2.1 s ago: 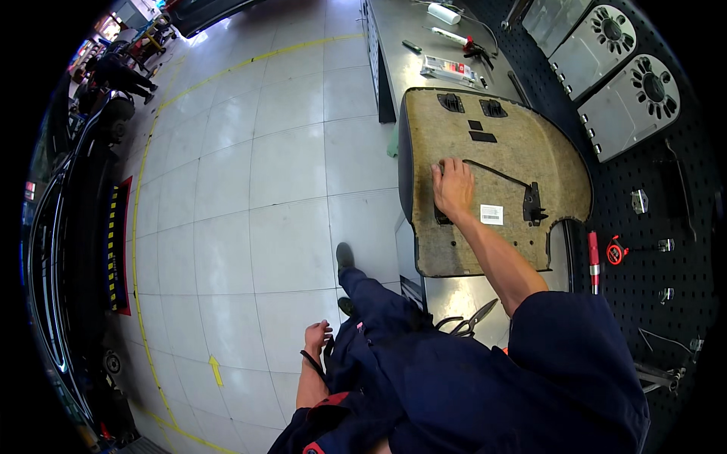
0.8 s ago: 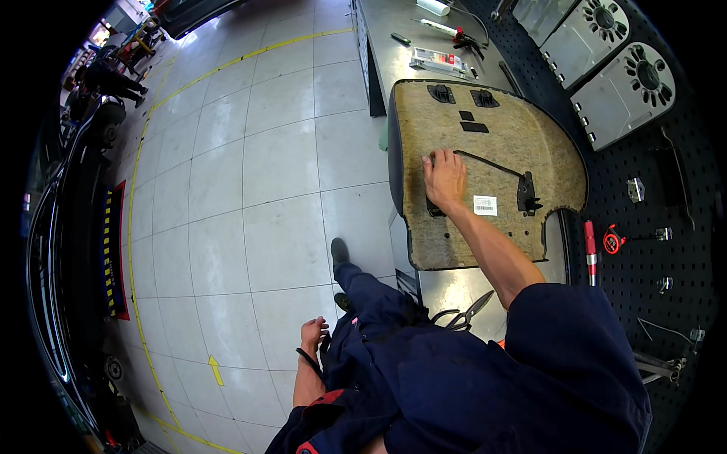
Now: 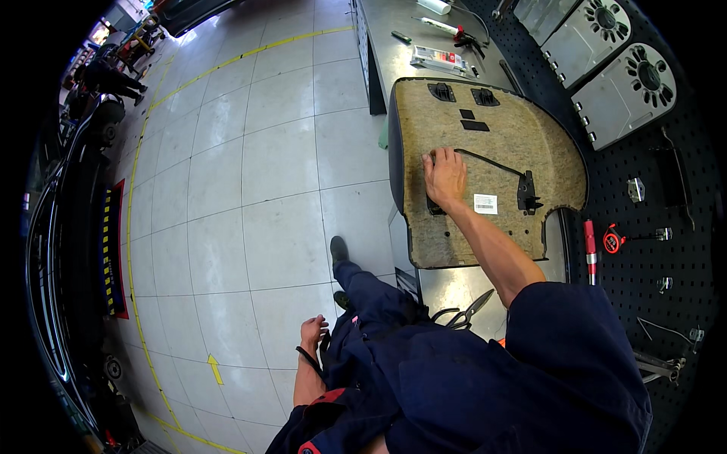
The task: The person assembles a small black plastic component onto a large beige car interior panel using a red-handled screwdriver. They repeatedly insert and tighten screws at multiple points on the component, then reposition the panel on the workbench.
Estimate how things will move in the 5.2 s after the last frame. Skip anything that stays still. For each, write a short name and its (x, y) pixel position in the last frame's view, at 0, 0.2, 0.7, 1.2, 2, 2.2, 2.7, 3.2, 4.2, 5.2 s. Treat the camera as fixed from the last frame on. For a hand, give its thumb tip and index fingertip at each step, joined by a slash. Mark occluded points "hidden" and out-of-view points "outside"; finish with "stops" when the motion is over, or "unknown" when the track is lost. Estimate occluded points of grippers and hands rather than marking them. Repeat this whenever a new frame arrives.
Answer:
left hand: (321, 314)/(325, 319) (321, 314)/(325, 319) (320, 314)/(324, 319) (320, 314)/(324, 319) (420, 182)/(389, 167) (404, 182)/(386, 171) (399, 183)/(386, 170) (410, 218)/(383, 197) (347, 283)/(347, 287) (350, 281)/(350, 285)

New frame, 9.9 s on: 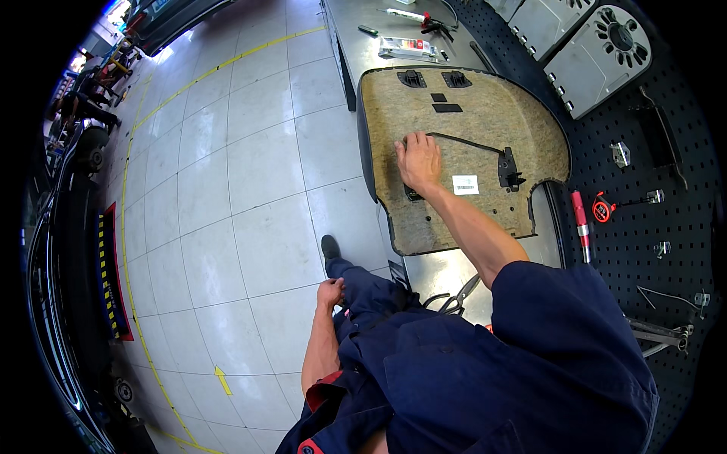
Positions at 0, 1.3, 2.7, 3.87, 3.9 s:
left hand: (341, 278)/(342, 282) (341, 278)/(342, 282) (386, 153)/(354, 144) stops

